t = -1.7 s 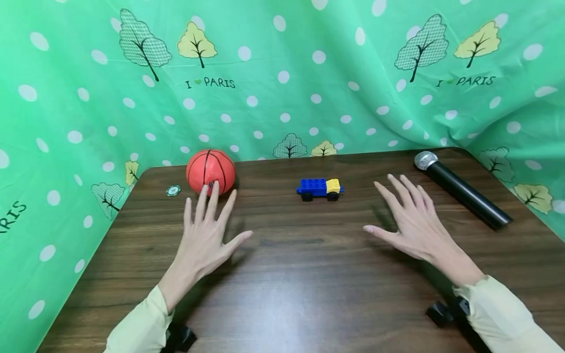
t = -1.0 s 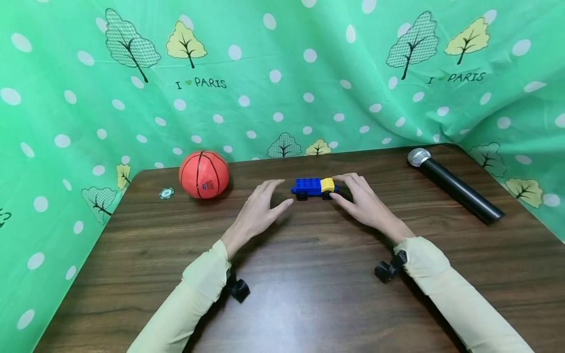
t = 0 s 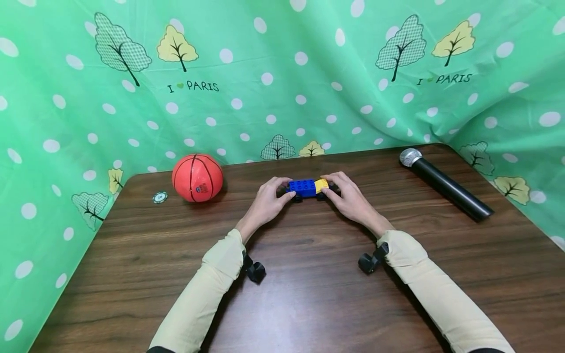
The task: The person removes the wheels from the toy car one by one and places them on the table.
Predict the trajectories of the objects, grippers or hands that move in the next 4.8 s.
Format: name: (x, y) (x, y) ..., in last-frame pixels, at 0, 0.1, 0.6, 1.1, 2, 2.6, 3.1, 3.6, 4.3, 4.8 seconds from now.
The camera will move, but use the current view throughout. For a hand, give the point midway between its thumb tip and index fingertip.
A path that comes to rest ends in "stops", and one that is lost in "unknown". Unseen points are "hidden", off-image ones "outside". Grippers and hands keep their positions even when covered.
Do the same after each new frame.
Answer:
blue and yellow toy car: (308, 188) (308, 188) (306, 189) (305, 195) (295, 206) (299, 208) (298, 209) (298, 210) (301, 212) (302, 214)
small black toy wheel: (321, 197) (321, 197) (319, 199) (319, 205) (314, 198) (310, 193) (310, 193) (310, 193) (312, 196) (313, 197)
small black toy wheel: (297, 198) (296, 198) (294, 201) (292, 207) (296, 225) (309, 225) (310, 223) (311, 224) (313, 226) (313, 229)
left hand: (302, 187) (302, 187) (299, 188) (295, 194) (305, 193) (307, 196) (306, 195) (306, 197) (309, 199) (310, 201)
right hand: (331, 183) (331, 183) (330, 186) (330, 192) (319, 189) (318, 191) (316, 189) (314, 189) (317, 193) (318, 194)

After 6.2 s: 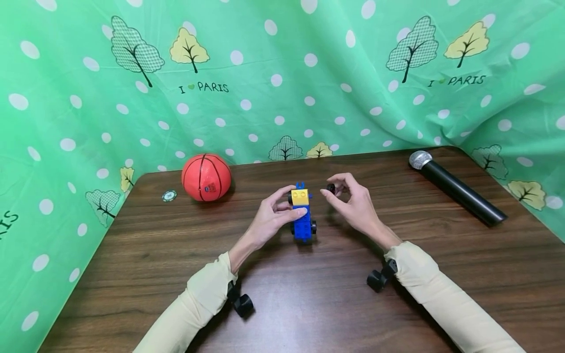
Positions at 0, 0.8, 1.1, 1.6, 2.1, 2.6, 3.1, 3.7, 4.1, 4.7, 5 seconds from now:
blue and yellow toy car: (302, 214) (300, 213) (300, 213) (300, 213) (301, 214) (302, 213) (301, 211) (300, 205) (301, 201) stops
small black toy wheel: (331, 189) (343, 185) stops
small black toy wheel: (314, 227) (312, 226) (313, 226) (313, 227) (313, 227) (313, 227) (313, 225) (314, 218) (316, 215) stops
right hand: (335, 188) (349, 186) (352, 185) (355, 185) (354, 186) (355, 184) (335, 195) (320, 214) (323, 208) stops

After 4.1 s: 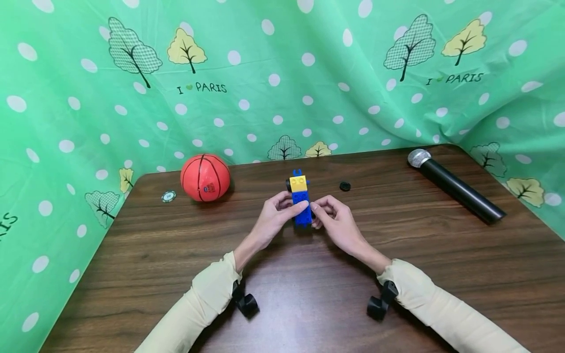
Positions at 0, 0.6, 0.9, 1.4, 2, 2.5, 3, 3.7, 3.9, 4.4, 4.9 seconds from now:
small black toy wheel: (314, 214) (313, 211) (313, 212) (314, 213) (312, 213) (318, 204) (324, 202) (340, 194) (345, 190) (355, 185) (358, 184)
right hand: (321, 207) (319, 207) (319, 208) (319, 213) (317, 215) (324, 205) (331, 204) (347, 195) (352, 192) (362, 186) (364, 183)

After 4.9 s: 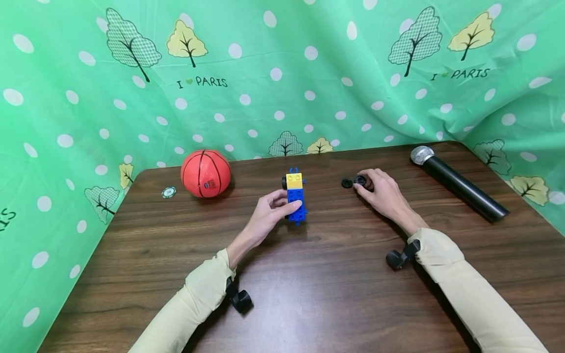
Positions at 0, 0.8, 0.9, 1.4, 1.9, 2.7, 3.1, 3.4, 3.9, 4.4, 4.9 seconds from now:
blue and yellow toy car: (296, 197) (295, 198) (295, 198) (295, 198) (298, 200) (306, 210) (302, 205) (299, 205) (297, 209) (299, 212) (302, 214)
small black toy wheel: hidden hidden hidden hidden hidden hidden (291, 191) (295, 186) (304, 191) (309, 195) (312, 197)
right hand: (367, 181) (367, 181) (367, 181) (367, 180) (365, 180) (321, 197) (323, 204) (319, 211) (318, 212) (321, 194) (318, 192)

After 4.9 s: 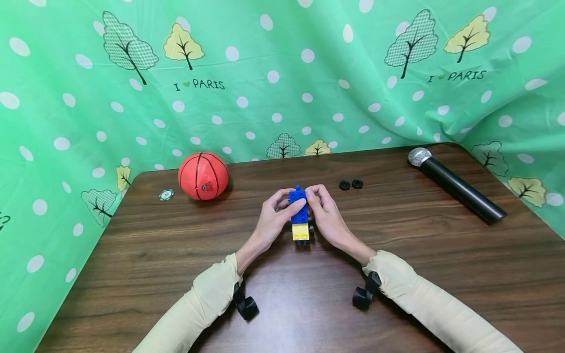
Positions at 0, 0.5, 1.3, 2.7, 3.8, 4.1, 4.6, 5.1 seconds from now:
small black toy wheel: (309, 199) (308, 200) (309, 202) (316, 196) (342, 195) (349, 192) (360, 187) (367, 183)
right hand: (315, 194) (314, 194) (315, 199) (322, 196) (351, 196) (358, 194) (369, 188) (376, 184)

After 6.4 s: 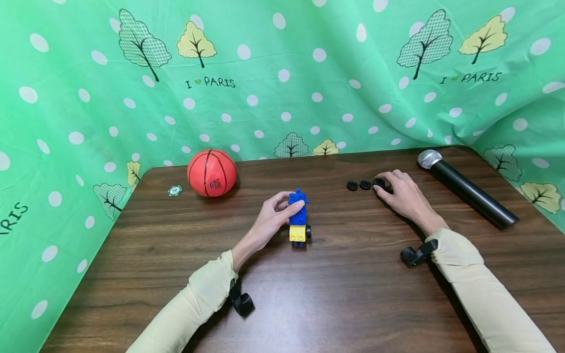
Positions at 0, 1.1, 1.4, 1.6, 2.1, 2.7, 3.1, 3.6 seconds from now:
blue and yellow toy car: (298, 218) (296, 215) (298, 213) (298, 211) (298, 207) (302, 200) stops
left hand: (309, 200) (307, 198) (307, 194) (307, 192) (306, 189) (312, 195) stops
right hand: (387, 183) (380, 186) (351, 202) (330, 213) (317, 218) (323, 210) stops

